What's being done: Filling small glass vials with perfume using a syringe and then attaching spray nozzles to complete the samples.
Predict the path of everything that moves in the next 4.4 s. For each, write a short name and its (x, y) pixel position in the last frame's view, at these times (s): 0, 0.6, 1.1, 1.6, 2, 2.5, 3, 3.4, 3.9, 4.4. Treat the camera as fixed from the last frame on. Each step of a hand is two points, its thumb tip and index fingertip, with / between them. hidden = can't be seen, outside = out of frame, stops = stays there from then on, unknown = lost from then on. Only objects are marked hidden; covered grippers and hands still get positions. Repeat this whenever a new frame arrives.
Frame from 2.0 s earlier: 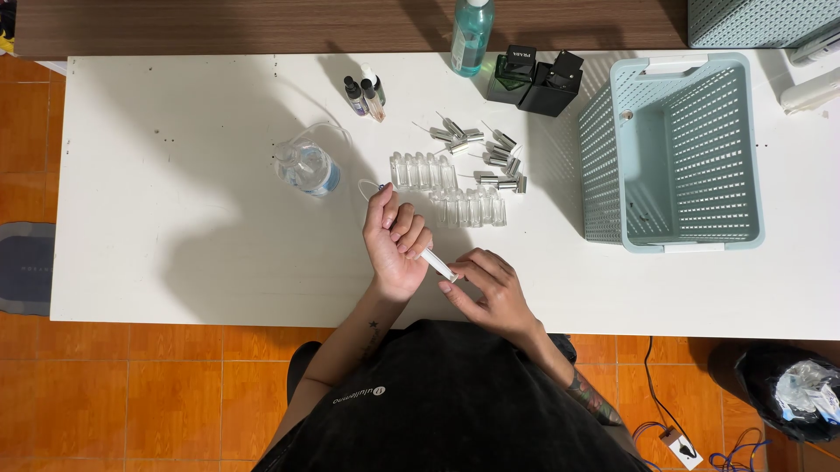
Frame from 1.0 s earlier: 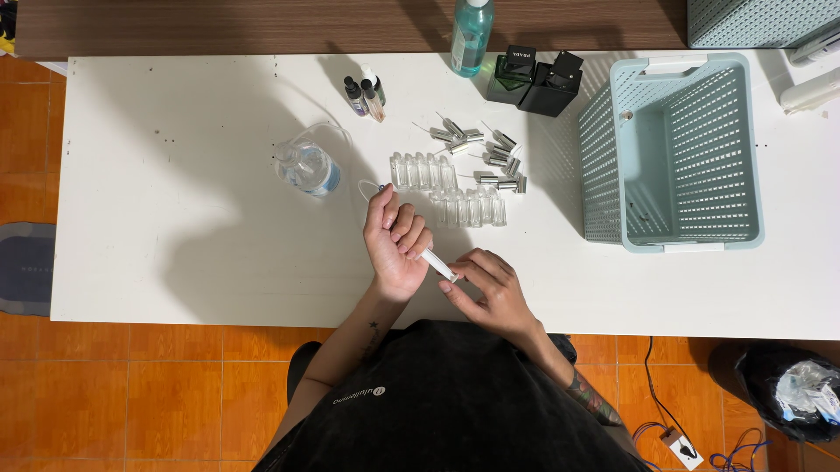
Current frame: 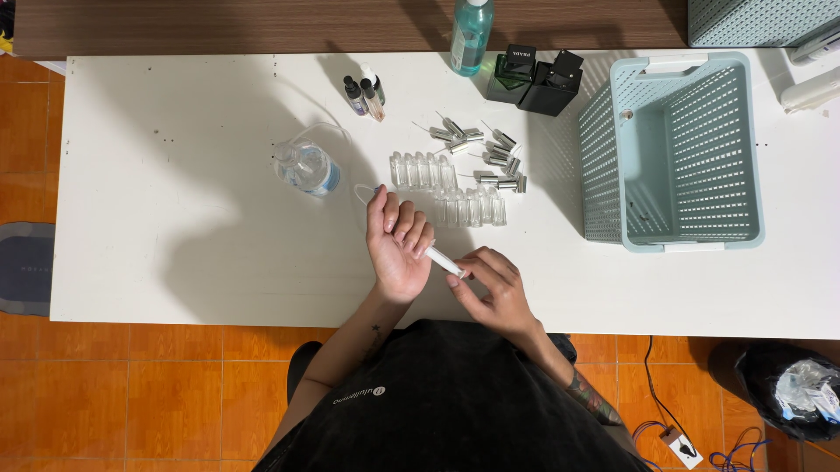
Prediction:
clear plastic syringe: (430, 253) (519, 246) (554, 229) (565, 221) (568, 222) (584, 238) (605, 251) (574, 236) (480, 255) (497, 253)
clear tube with blue connector: (375, 191) (409, 222) (425, 231) (435, 235) (440, 239) (452, 248) (466, 263) (455, 244) (409, 216) (469, 245)
left hand: (382, 188)/(388, 228) (432, 225)/(489, 197) (507, 282)/(517, 235) (496, 254)/(496, 253) (508, 256)/(507, 259) (515, 269)/(506, 284) (521, 282)/(514, 302) (491, 274)/(495, 293) (412, 244)/(446, 263) (472, 250)/(481, 231)
right hand: (449, 275)/(451, 268) (531, 238)/(527, 217) (556, 226)/(558, 200) (584, 219)/(561, 198) (584, 217)/(560, 211) (581, 219)/(578, 245) (612, 241)/(610, 263) (538, 235)/(546, 222) (455, 261)/(450, 246) (466, 254)/(471, 238)

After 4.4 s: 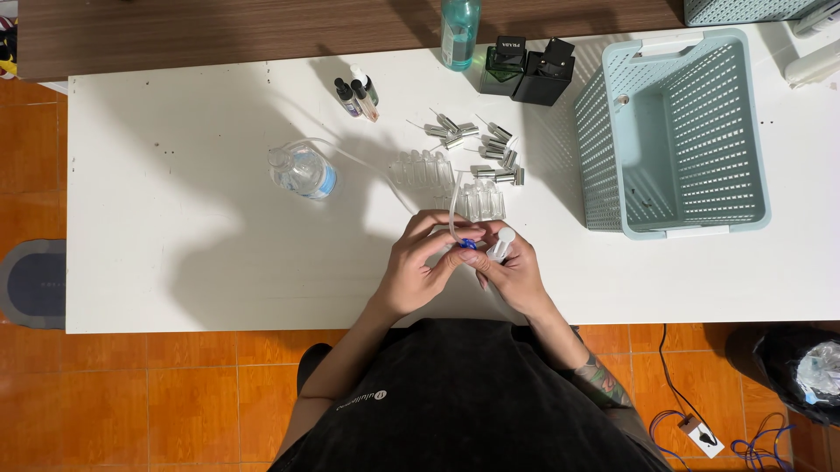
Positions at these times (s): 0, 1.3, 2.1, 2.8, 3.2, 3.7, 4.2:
clear plastic syringe: (497, 250) (503, 243) (501, 247) (496, 249) (491, 243) (480, 237) (533, 222)
clear tube with blue connector: (467, 244) (467, 247) (460, 244) (466, 246) (468, 250) (462, 255) (386, 240)
left hand: (470, 249)/(477, 230) (455, 240)/(464, 231) (454, 239)/(460, 212) (457, 241)/(466, 230) (455, 245)/(473, 239) (449, 248)/(469, 247) (377, 233)/(400, 221)
right hand: (466, 253)/(471, 236) (481, 244)/(462, 245) (467, 252)/(462, 232) (457, 250)/(461, 239) (460, 252)/(466, 243) (460, 263)/(463, 238) (530, 221)/(510, 207)

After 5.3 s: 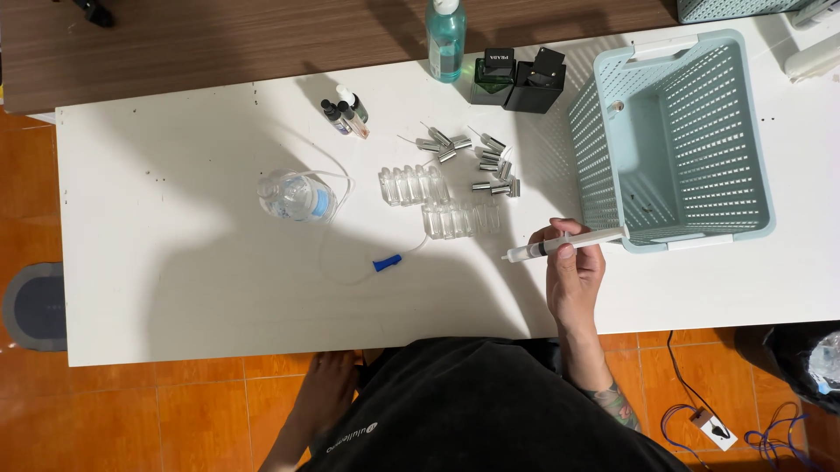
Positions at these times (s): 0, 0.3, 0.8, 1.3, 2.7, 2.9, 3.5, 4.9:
clear plastic syringe: (564, 244) (557, 238) (574, 243) (568, 235) (573, 229) (575, 230) (571, 227) (543, 258)
left hand: (351, 380)/(350, 382) (357, 378)/(359, 382) (353, 356)/(354, 358) (358, 352)/(361, 353) (366, 349)/(372, 345) (366, 348)/(373, 344) (378, 362)/(386, 357) (447, 249)/(437, 214)
right hand: (566, 247)/(555, 223) (556, 236)/(545, 215) (570, 242)/(565, 220) (566, 234)/(562, 212) (573, 228)/(568, 208) (574, 228)/(568, 209) (567, 232)/(567, 209) (537, 306)/(537, 247)

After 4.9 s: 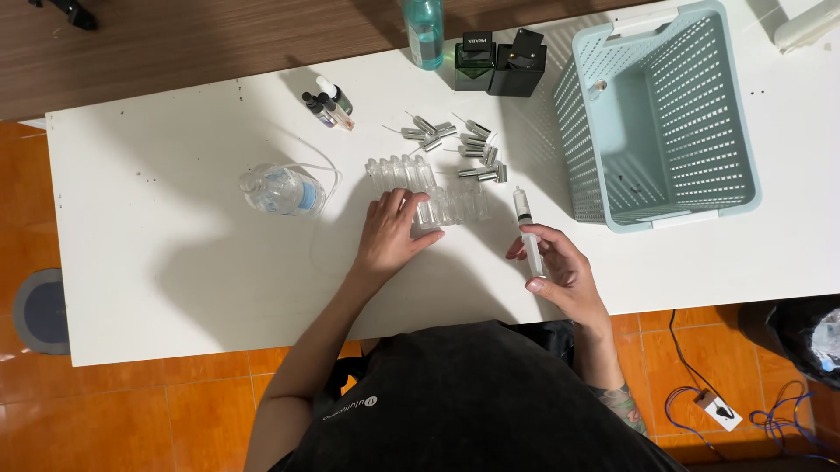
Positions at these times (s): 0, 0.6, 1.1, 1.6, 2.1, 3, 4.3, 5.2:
clear plastic syringe: (529, 236) (535, 240) (550, 239) (541, 252) (532, 243) (529, 238) (518, 238) (503, 238)
small clear glass vial: (425, 214) (414, 222) (408, 227) (430, 219) (435, 227) (440, 230) (437, 232) (427, 234)
left hand: (436, 234)/(425, 199) (429, 243)/(412, 206) (416, 237)/(400, 218) (442, 229)/(435, 206) (448, 237)/(441, 213) (453, 240)/(445, 216) (450, 241)/(442, 217) (437, 245)/(430, 220)
right hand: (524, 284)/(523, 226) (541, 294)/(531, 227) (617, 301)/(549, 232) (635, 302)/(541, 248) (623, 266)/(527, 234) (623, 250)/(530, 232) (594, 255)/(531, 235) (574, 249)/(522, 233)

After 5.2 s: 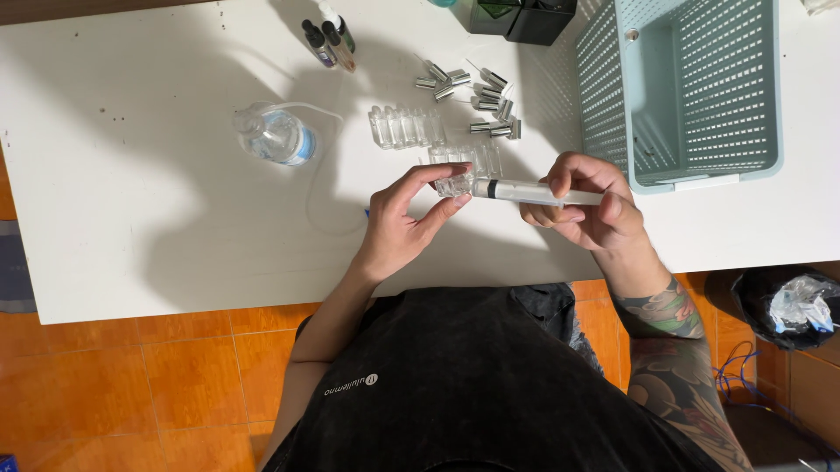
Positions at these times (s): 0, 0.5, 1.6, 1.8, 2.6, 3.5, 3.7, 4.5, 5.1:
clear plastic syringe: (535, 193) (280, 100) (258, 128) (444, 137) hidden hidden hidden hidden hidden
small clear glass vial: (453, 186) (383, 210) (363, 209) (359, 208) (383, 203) (418, 173) (420, 173) (435, 186) (441, 190)
silver spray nozzle: (493, 79) (493, 79) (493, 79) (493, 79) (515, 82) (468, 156) (456, 164) (441, 190) (449, 192)
left hand: (464, 199)/(459, 170) (390, 222)/(384, 202) (376, 223)/(365, 204) (375, 220)/(361, 203) (397, 215)/(387, 195) (426, 187)/(419, 163) (429, 190)/(421, 165) (445, 201)/(434, 182) (451, 207)/(442, 185)
right hand: (616, 206)/(555, 188) (276, 96)/(258, 105) (252, 148)/(232, 139) (437, 169)/(430, 130) (513, 86)/(515, 79) (474, 168)/(477, 148) (468, 176)/(462, 165) (445, 200)/(431, 182) (448, 207)/(436, 186)

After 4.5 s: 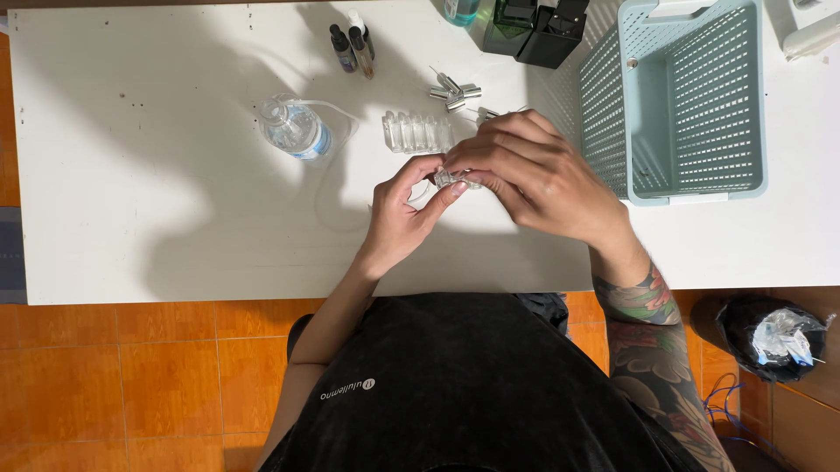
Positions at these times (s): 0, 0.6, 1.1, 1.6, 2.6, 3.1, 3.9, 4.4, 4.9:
clear tube with blue connector: (369, 208) (369, 208) (369, 208) (369, 208) (369, 208) (369, 208) (400, 204) (377, 210) (386, 198)
small clear glass vial: (448, 178) (453, 181) (452, 183) (453, 185) hidden hidden (653, 65) stops
silver spray nozzle: (459, 170) (466, 174) (467, 176) (469, 181) hidden hidden (667, 55) stops
left hand: (459, 187)/(450, 169) (465, 192)/(457, 172) (467, 194)/(465, 169) (472, 193)/(467, 175) (399, 182)/(383, 151) (401, 182)/(388, 153) (426, 194)/(417, 191) (406, 196)/(412, 186) (413, 172)/(420, 175)
right hand: (463, 179)/(452, 161) (465, 186)/(456, 166) (472, 184)/(463, 162) (468, 186)/(462, 176) unknown

